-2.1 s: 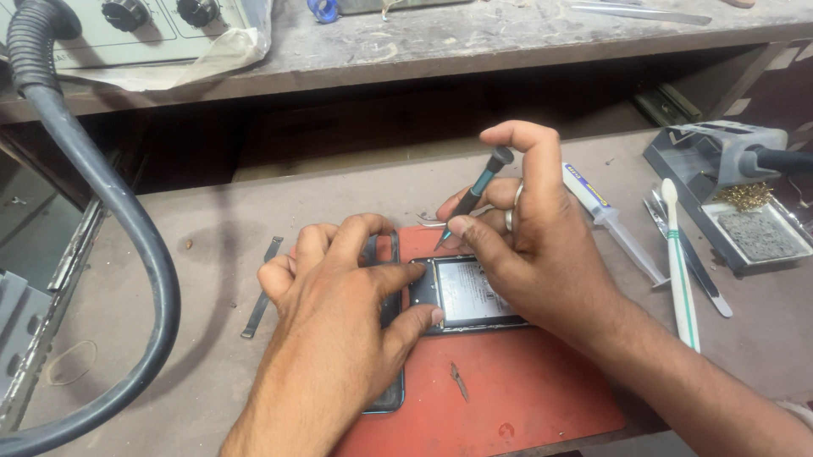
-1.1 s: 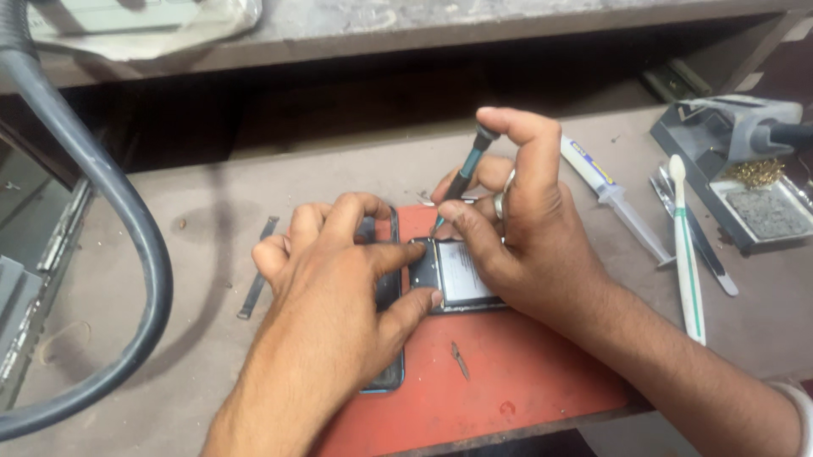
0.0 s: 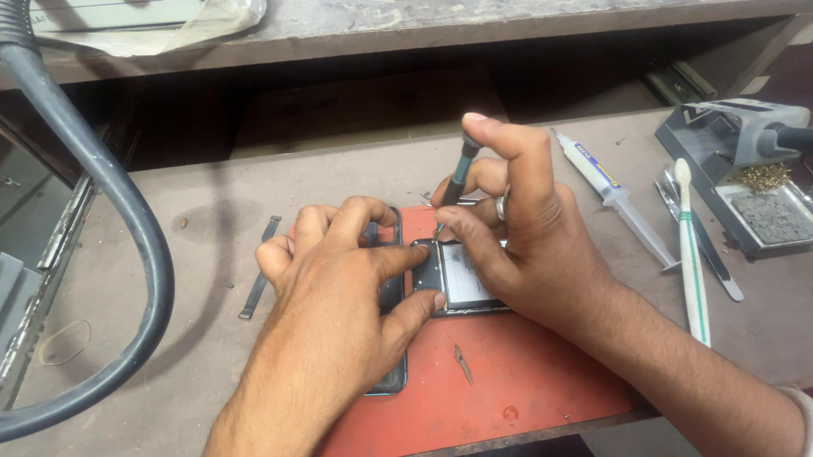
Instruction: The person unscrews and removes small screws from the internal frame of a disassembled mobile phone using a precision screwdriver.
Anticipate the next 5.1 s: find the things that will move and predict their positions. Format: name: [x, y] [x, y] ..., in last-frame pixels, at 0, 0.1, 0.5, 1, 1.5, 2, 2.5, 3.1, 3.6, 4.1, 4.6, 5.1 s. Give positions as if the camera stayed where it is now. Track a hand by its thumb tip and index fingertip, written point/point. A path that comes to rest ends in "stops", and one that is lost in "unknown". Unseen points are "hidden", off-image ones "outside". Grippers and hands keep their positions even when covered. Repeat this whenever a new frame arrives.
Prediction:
black and teal precision screwdriver: [456, 182] [451, 185] [440, 184] [439, 187] [440, 193] [438, 190] [437, 188] [448, 186] stops
right hand: [453, 210]/[477, 124] [446, 214]/[470, 127] [437, 213]/[446, 121] [437, 171]/[438, 118] [432, 168]/[436, 135] [441, 180]/[436, 137] [422, 182]/[429, 133] [456, 184]/[453, 130] [439, 177]/[449, 123] [464, 184]/[458, 133] [461, 179]/[454, 125] [452, 167]/[453, 113]

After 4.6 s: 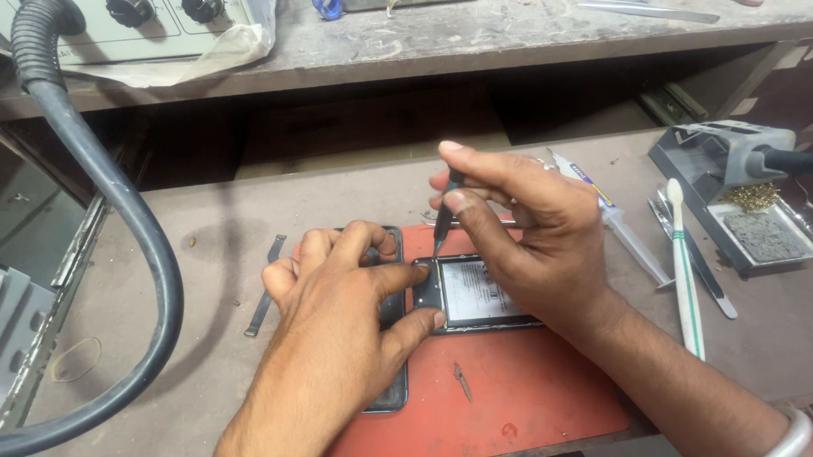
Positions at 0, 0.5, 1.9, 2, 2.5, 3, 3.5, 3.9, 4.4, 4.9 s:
left hand: [433, 326]/[420, 280] [434, 325]/[418, 280] [435, 326]/[421, 277] [436, 328]/[420, 280] [436, 323]/[422, 276] [397, 328]/[411, 301] [404, 379]/[414, 335] [402, 371]/[415, 330] [356, 352]/[415, 325] [345, 360]/[419, 330]
right hand: [459, 205]/[451, 155] [450, 193]/[450, 145] [461, 199]/[466, 157] [454, 198]/[454, 148] [466, 200]/[460, 151] [466, 197]/[460, 151] [475, 198]/[469, 149] [466, 201]/[464, 154] stops

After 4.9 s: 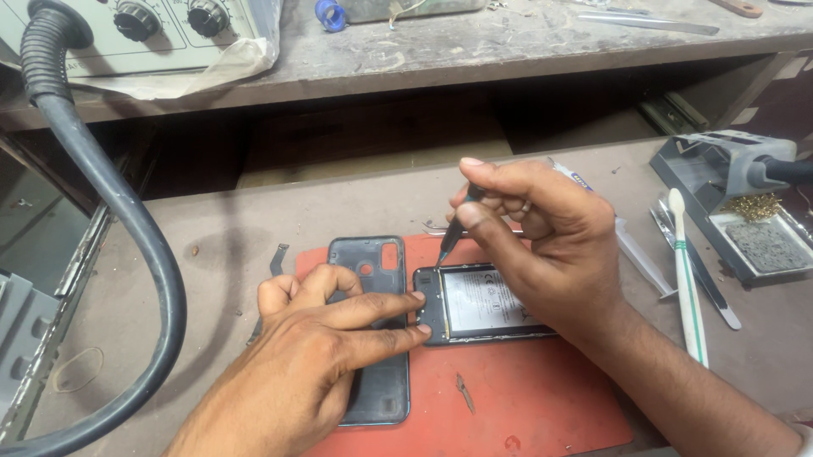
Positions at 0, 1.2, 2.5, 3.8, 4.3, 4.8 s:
black and teal precision screwdriver: [459, 222] [451, 224] [463, 204] [459, 229] [462, 230] [459, 240]
right hand: [468, 213]/[462, 165] [465, 219]/[455, 172] [457, 230]/[478, 129] [455, 259]/[463, 163] [460, 257]/[467, 163] [460, 265]/[459, 182]

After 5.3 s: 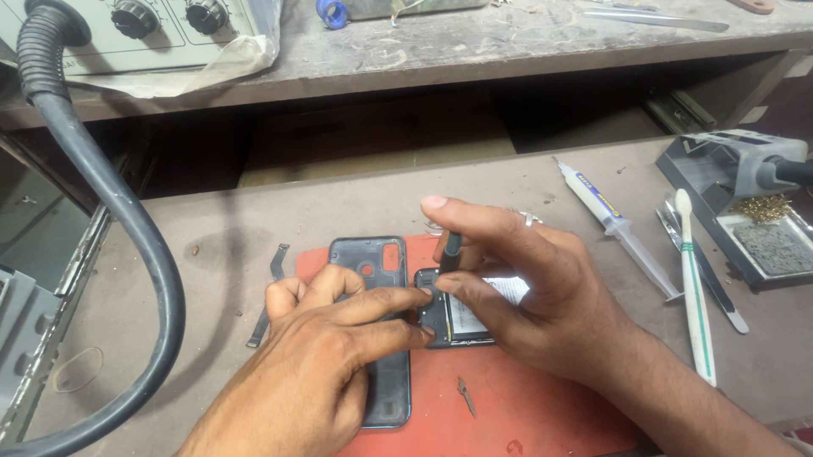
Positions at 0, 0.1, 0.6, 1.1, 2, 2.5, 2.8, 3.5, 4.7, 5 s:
black and teal precision screwdriver: [450, 259] [451, 256] [458, 248] [463, 241] [466, 242] [465, 244] stops
right hand: [447, 283]/[430, 202] [448, 285]/[434, 200] [464, 250]/[453, 183] [474, 241]/[476, 184] [485, 237]/[480, 198] [484, 242]/[479, 202] [477, 244]/[481, 201] [481, 244]/[481, 201] [480, 239]/[480, 198] [488, 243]/[486, 205]

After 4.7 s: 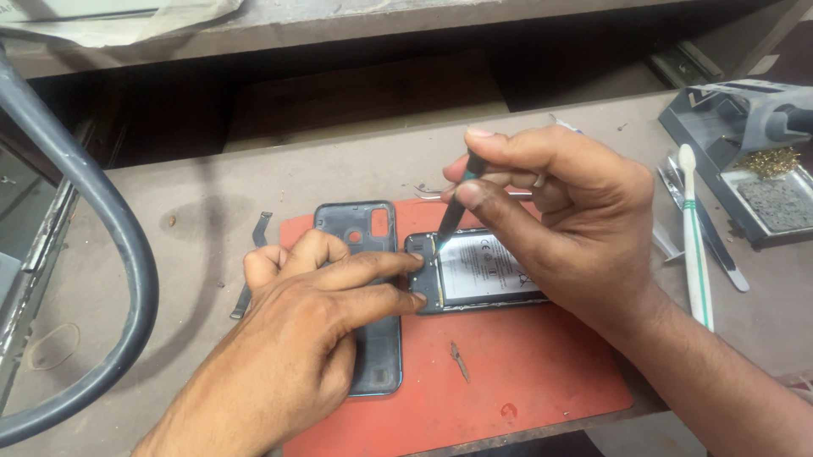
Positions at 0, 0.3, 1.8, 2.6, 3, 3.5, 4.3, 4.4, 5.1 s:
right hand: [474, 193]/[474, 145] [482, 197]/[481, 153] [469, 210]/[464, 155] [466, 207]/[456, 153] [471, 204]/[465, 154] [463, 218]/[457, 156] [448, 212]/[451, 144] [462, 216]/[453, 151] [461, 196]/[454, 131]

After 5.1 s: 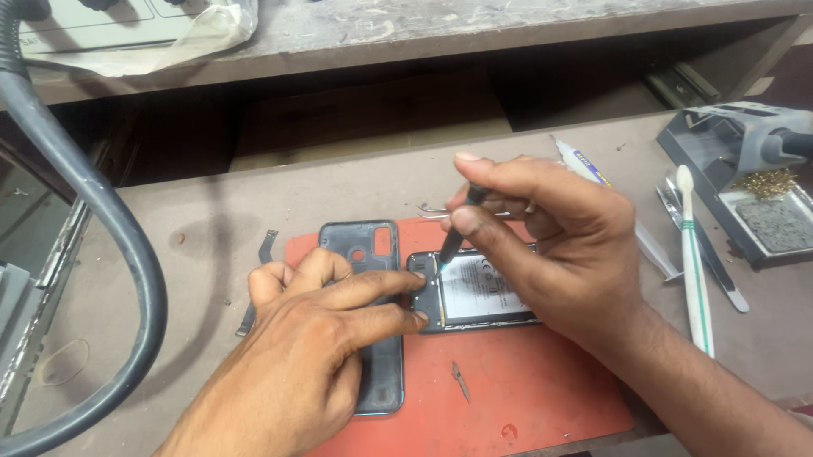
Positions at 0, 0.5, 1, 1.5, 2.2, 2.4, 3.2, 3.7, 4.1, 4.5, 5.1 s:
black and teal precision screwdriver: [459, 231] [453, 233] [458, 230] [463, 230] [446, 221] [447, 214] [433, 238] [429, 247] [425, 251] stops
right hand: [463, 219]/[456, 159] [466, 235]/[456, 175] [456, 228]/[457, 164] [456, 228]/[461, 159] [440, 251]/[433, 149] [441, 251]/[451, 132] [427, 271]/[431, 160] [430, 256]/[419, 174] [432, 242]/[414, 179] [435, 244]/[430, 193] [440, 256]/[437, 215]

